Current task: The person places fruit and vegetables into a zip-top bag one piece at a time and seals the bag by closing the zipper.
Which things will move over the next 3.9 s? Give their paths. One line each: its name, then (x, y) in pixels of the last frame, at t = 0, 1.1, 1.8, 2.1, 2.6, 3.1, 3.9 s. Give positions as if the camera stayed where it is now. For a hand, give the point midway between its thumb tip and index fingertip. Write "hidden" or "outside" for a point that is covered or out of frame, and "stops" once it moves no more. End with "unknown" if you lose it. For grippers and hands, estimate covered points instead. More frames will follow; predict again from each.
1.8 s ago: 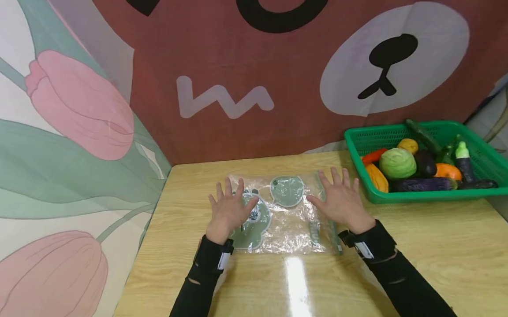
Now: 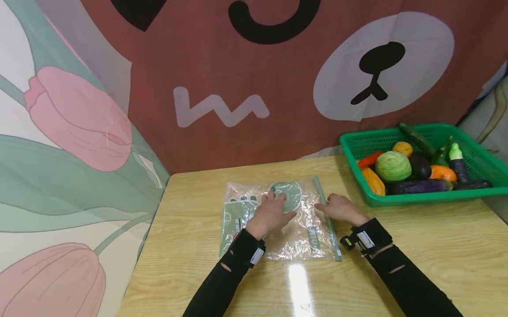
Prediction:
clear zip-top bag with green print: (279, 222) (268, 219) (265, 213) (271, 204) (280, 189) (281, 194) (278, 193)
left hand: (292, 205) (309, 208) (301, 195) (288, 182) (263, 170) (265, 174) (270, 171)
right hand: (324, 207) (313, 206) (319, 196) (317, 188) (319, 170) (318, 174) (362, 161)

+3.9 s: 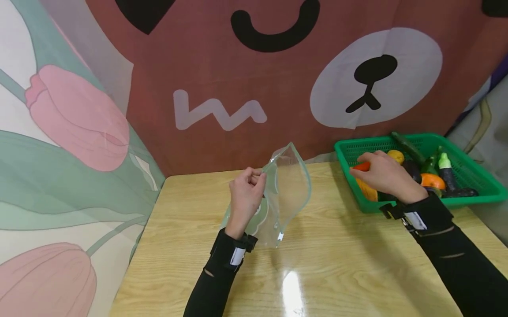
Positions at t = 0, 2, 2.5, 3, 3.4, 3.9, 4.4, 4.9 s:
clear zip-top bag with green print: (275, 196) (270, 196) (269, 196) (268, 197) (269, 197) (268, 198) (268, 200) (263, 204)
purple eggplant with light green stem: (411, 169) (411, 169) (400, 161) (389, 152) (378, 144) (344, 148) (301, 150) (275, 173)

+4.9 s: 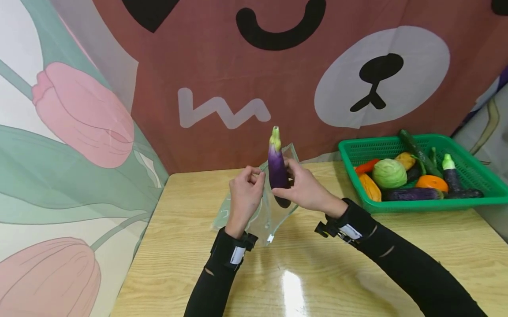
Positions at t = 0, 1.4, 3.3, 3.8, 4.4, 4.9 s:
clear zip-top bag with green print: (266, 203) (271, 194) stops
purple eggplant with light green stem: (279, 172) (276, 208) stops
dark purple eggplant: (413, 195) (413, 195) (413, 195) (404, 188) (400, 185) (390, 153)
right hand: (276, 177) (288, 173) unknown

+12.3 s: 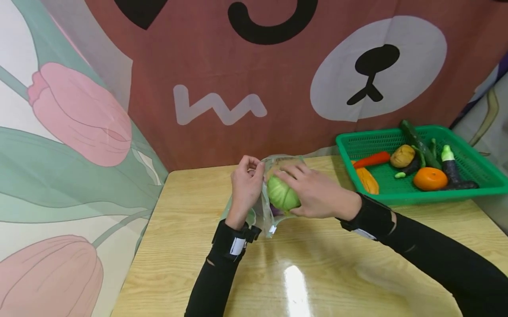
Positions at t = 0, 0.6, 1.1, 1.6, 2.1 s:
right hand: (283, 193) (273, 192) (275, 188) (313, 154) (356, 145)

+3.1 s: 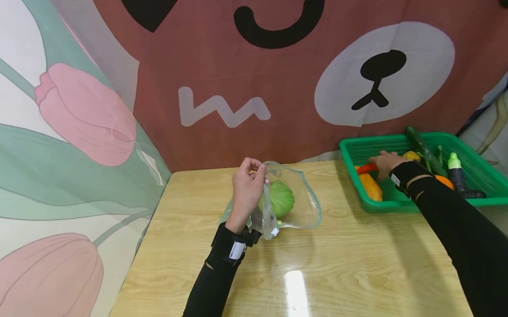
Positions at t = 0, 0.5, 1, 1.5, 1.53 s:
orange carrot: hidden (370, 174) (366, 165) (367, 151) (367, 151)

